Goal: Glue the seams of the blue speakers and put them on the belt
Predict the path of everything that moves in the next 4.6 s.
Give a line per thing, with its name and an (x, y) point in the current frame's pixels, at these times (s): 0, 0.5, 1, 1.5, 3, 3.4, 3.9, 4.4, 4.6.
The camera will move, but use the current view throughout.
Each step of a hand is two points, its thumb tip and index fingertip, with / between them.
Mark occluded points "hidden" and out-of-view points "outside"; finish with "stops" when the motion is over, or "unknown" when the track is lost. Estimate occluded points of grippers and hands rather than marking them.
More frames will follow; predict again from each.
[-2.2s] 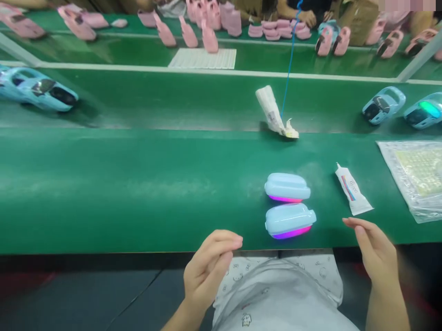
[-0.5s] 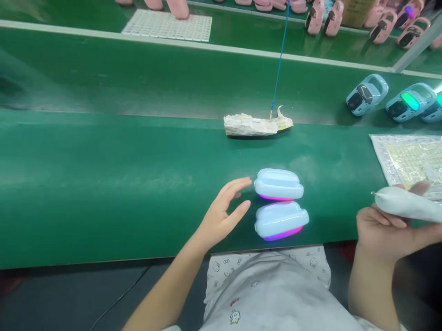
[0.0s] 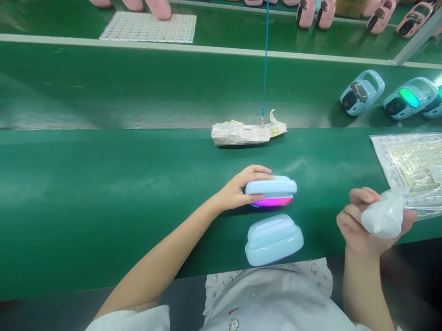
white glue tube: (385, 215) (370, 217) (385, 243) (411, 272) (396, 262) (393, 261) (390, 260) (387, 255) (384, 249)
left hand: (267, 195)/(274, 182) (268, 205)/(274, 200) (272, 214)/(271, 193) (266, 199)/(264, 191) (269, 218)/(268, 189) (273, 219)/(271, 190) (272, 221)/(271, 190) (272, 221)/(273, 193) (254, 273)/(263, 221)
right hand: (410, 200)/(365, 207) (386, 210)/(354, 208) (407, 244)/(365, 234) (437, 280)/(385, 254) (418, 268)/(378, 245) (418, 267)/(376, 245) (415, 265)/(374, 243) (415, 262)/(377, 241) (412, 253)/(376, 226)

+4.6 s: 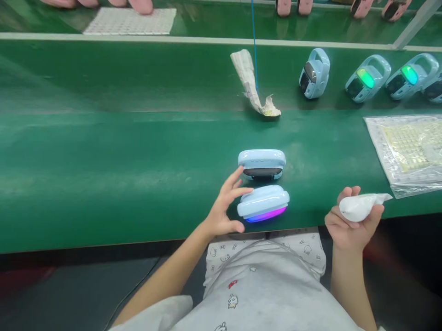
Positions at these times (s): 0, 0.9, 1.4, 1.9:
white glue tube: (361, 206) (355, 144) (305, 100) (303, 108)
light blue speaker: (263, 203) (245, 211) stops
left hand: (243, 228)/(253, 187) (237, 226)/(247, 211) (237, 233)/(245, 216) (236, 231)/(244, 215)
right hand: (386, 207)/(357, 190) (359, 133)/(341, 127) (291, 91)/(292, 99) (288, 101)/(292, 108)

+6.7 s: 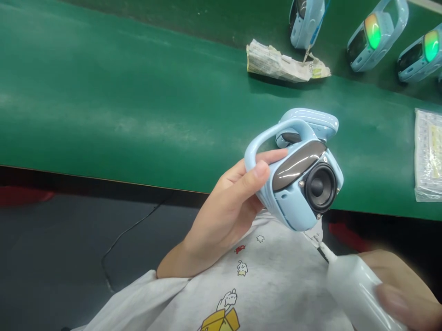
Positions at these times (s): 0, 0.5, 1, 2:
white glue tube: hidden (338, 287) (411, 194) (363, 165)
light blue speaker: (297, 177) (293, 173) (225, 105) outside
left hand: (271, 157)/(291, 155) (264, 157)/(282, 153) (188, 93)/(201, 99) outside

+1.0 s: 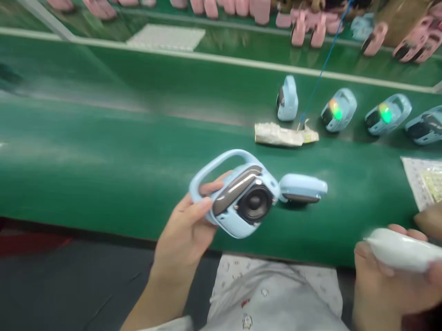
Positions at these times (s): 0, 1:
white glue tube: (404, 251) (363, 208)
light blue speaker: (236, 194) (229, 81)
left hand: (214, 194)/(220, 186) (259, 91)/(274, 77)
right hand: (441, 262)/(399, 235) (368, 203)/(356, 203)

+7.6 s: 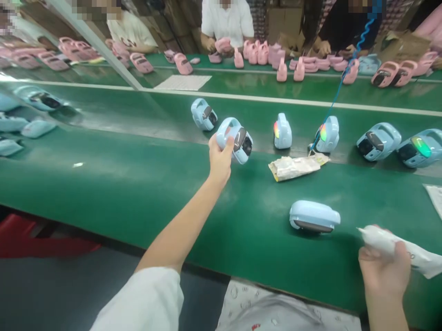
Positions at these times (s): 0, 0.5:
white glue tube: (399, 250) (382, 240)
right hand: (394, 240)/(386, 234) (377, 233)/(369, 231)

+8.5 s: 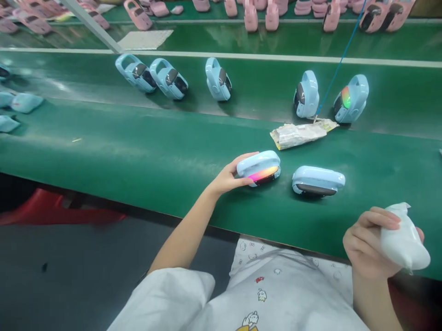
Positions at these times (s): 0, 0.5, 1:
white glue tube: (403, 239) (408, 289) outside
light blue speaker: (259, 168) (262, 198) (279, 239)
left hand: (255, 181)/(257, 154) (244, 191)/(258, 190) (256, 220)/(271, 224)
right hand: (433, 256)/(403, 227) outside/(407, 265) outside

